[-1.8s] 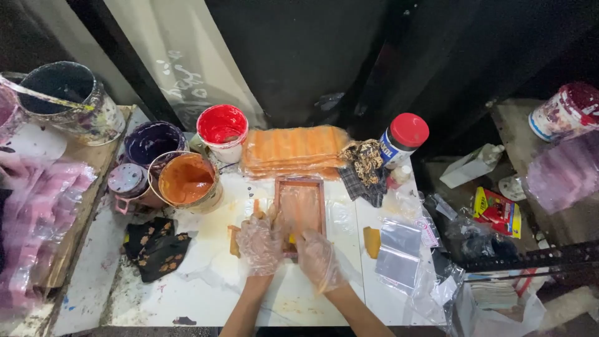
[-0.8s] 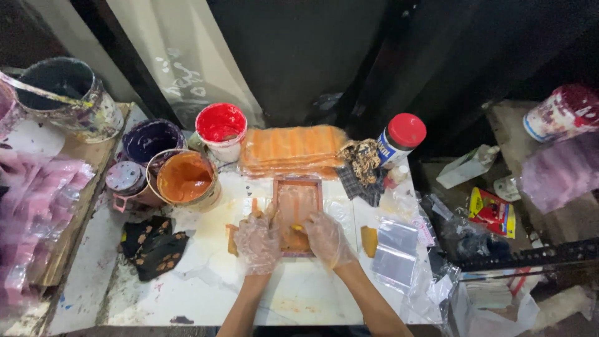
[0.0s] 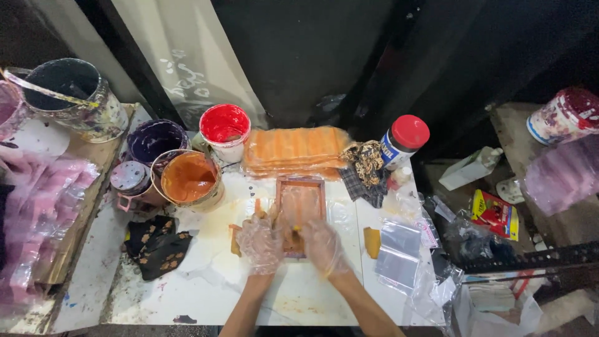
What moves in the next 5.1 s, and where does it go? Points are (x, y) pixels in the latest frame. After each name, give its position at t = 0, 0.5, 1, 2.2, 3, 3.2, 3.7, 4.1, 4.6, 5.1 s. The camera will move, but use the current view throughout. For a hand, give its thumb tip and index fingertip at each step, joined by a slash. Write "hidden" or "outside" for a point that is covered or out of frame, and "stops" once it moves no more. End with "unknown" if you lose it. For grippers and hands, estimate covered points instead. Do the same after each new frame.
wooden screen-printing frame: (300, 218) (305, 219) (303, 218) (303, 218) (302, 218) (302, 219) (303, 218) (332, 216) (362, 223) (345, 221)
small yellow squeegee: (297, 229) (299, 193) (298, 245) (309, 185) stops
left hand: (278, 219)/(272, 213) (280, 218)/(276, 213) (282, 220)/(268, 203) (253, 212)/(253, 214) (249, 214)/(243, 214) (247, 210)/(240, 212) (247, 212)/(241, 212) (242, 211)/(238, 209) (249, 213)/(242, 216) (251, 211)/(240, 212)
right hand: (303, 234)/(300, 227) (300, 195)/(300, 196) (313, 250)/(302, 243) (319, 192)/(321, 191) (322, 224)/(325, 215) (325, 225)/(326, 217) (326, 224)/(326, 213) (353, 226)/(354, 216) (386, 231)/(383, 224) (365, 228)/(365, 216)

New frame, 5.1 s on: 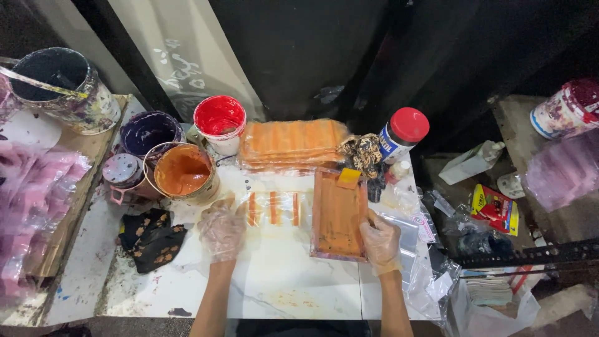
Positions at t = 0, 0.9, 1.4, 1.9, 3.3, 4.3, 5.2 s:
wooden screen-printing frame: (340, 214) (314, 208) stops
small yellow squeegee: (349, 178) (349, 178) (349, 178) (349, 178) (331, 174) (322, 182) (318, 180)
left hand: (245, 204)/(234, 204) (239, 200)/(235, 200) (241, 201)/(237, 200) (240, 202)/(236, 201) (293, 202)/(287, 195) (290, 209)/(288, 203) (294, 207)/(298, 195)
right hand: (359, 221)/(360, 210) (337, 213)/(337, 205) (337, 214)/(338, 204) (337, 215)/(338, 205) (324, 179)/(323, 168) (317, 192)/(316, 190) (307, 190)/(308, 191)

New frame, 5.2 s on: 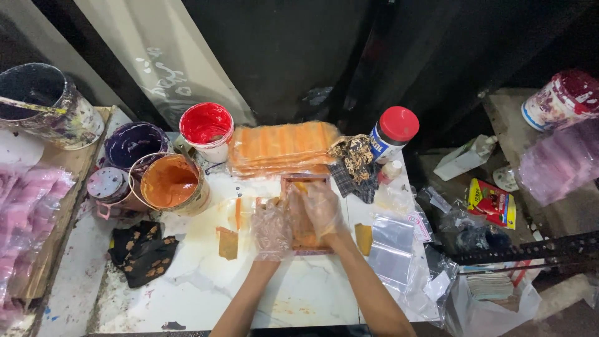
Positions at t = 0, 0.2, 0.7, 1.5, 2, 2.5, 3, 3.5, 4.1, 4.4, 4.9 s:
small yellow squeegee: (301, 190) (295, 188) (308, 233) (303, 234) (294, 198) (309, 228) (306, 212) (306, 210) (307, 230) (308, 228) (307, 210)
left hand: (285, 214)/(289, 202) (286, 215)/(287, 202) (289, 210)/(287, 201) (295, 226)/(286, 207) (286, 210)/(286, 204) stops
right hand: (299, 195)/(299, 196) (294, 189)/(295, 191) (315, 230)/(317, 238) (314, 242)/(310, 233) (296, 199)/(293, 198) (311, 231)/(316, 235) (311, 213)/(309, 214) (311, 211)/(313, 214) (312, 232)/(312, 238) (313, 227)/(317, 236) (313, 211)/(311, 214)

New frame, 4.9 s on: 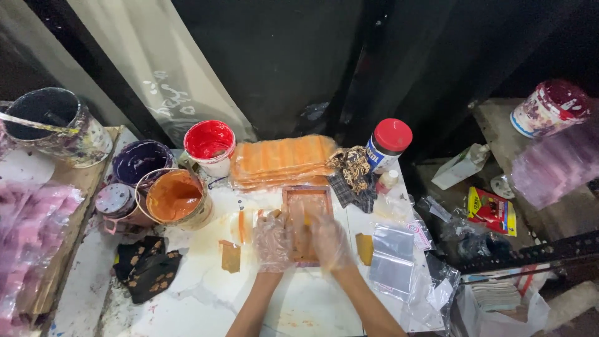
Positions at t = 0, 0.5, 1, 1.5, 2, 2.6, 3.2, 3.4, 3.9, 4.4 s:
small yellow squeegee: (307, 221) (307, 223) (309, 217) (329, 220) (317, 233) (312, 211) (306, 228) (307, 245) (310, 256) (315, 203)
left hand: (288, 222)/(287, 217) (289, 222)/(287, 216) (293, 221)/(291, 216) (291, 221)/(289, 216) (301, 232)/(290, 218) (289, 223)/(288, 216) (291, 221)/(290, 217) (289, 223)/(288, 219) (292, 222)/(291, 216) (293, 220)/(288, 217)
right hand: (313, 222)/(310, 225) (308, 230)/(316, 234) (319, 223)/(318, 223) (325, 223)/(329, 233) (316, 243)/(314, 246) (308, 206)/(311, 203) (313, 235)/(316, 242) (312, 248)/(318, 257) (312, 251)/(316, 262) (318, 197)/(314, 197)

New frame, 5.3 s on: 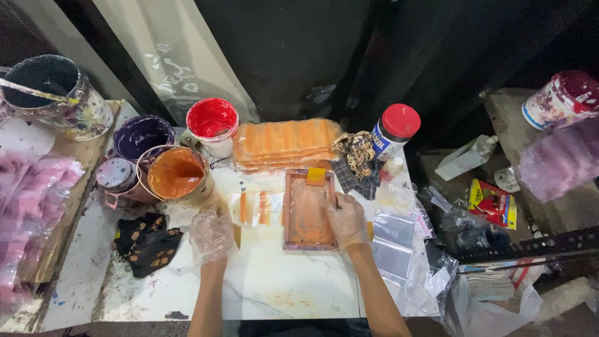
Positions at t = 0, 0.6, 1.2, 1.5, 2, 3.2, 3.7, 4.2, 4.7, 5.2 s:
wooden screen-printing frame: (310, 210) (313, 209) (328, 213) (337, 213) (352, 209) (339, 211) (345, 213) (322, 218) (320, 215) (319, 214)
left hand: (221, 208)/(219, 215) (234, 211)/(222, 214) (231, 204)/(218, 211) (229, 206)/(221, 212) (227, 205)/(220, 216) (227, 210)/(216, 214) (307, 230)/(297, 217) (286, 214)/(285, 209) stops
right hand: (321, 202)/(332, 196) (333, 203)/(336, 195) (346, 204)/(345, 197) (351, 202)/(350, 195) (369, 199)/(369, 192) (359, 205)/(357, 200) (363, 207)/(362, 200) (344, 209)/(343, 203) (342, 203)/(342, 205) (339, 205)/(342, 208)

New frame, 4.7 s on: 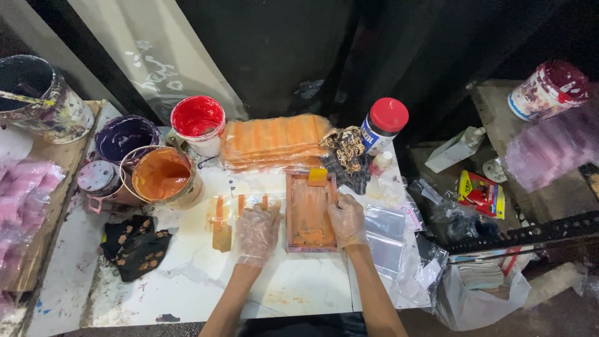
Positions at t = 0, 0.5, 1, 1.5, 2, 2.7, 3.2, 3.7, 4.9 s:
small yellow squeegee: (317, 177) (317, 177) (317, 177) (320, 179) (304, 225) (305, 229) (326, 197) (309, 224) (313, 234)
left hand: (279, 217)/(275, 211) (280, 215)/(276, 208) (292, 204)/(285, 201) (290, 211)/(287, 207) (290, 207)/(286, 207) stops
right hand: (334, 199)/(334, 201) (331, 202)/(334, 205) (330, 181)/(330, 176) (317, 183)/(318, 184) (316, 227)/(318, 233) (312, 225)/(315, 233) (321, 202)/(325, 205) (319, 233)/(319, 223) (329, 230)/(328, 236)

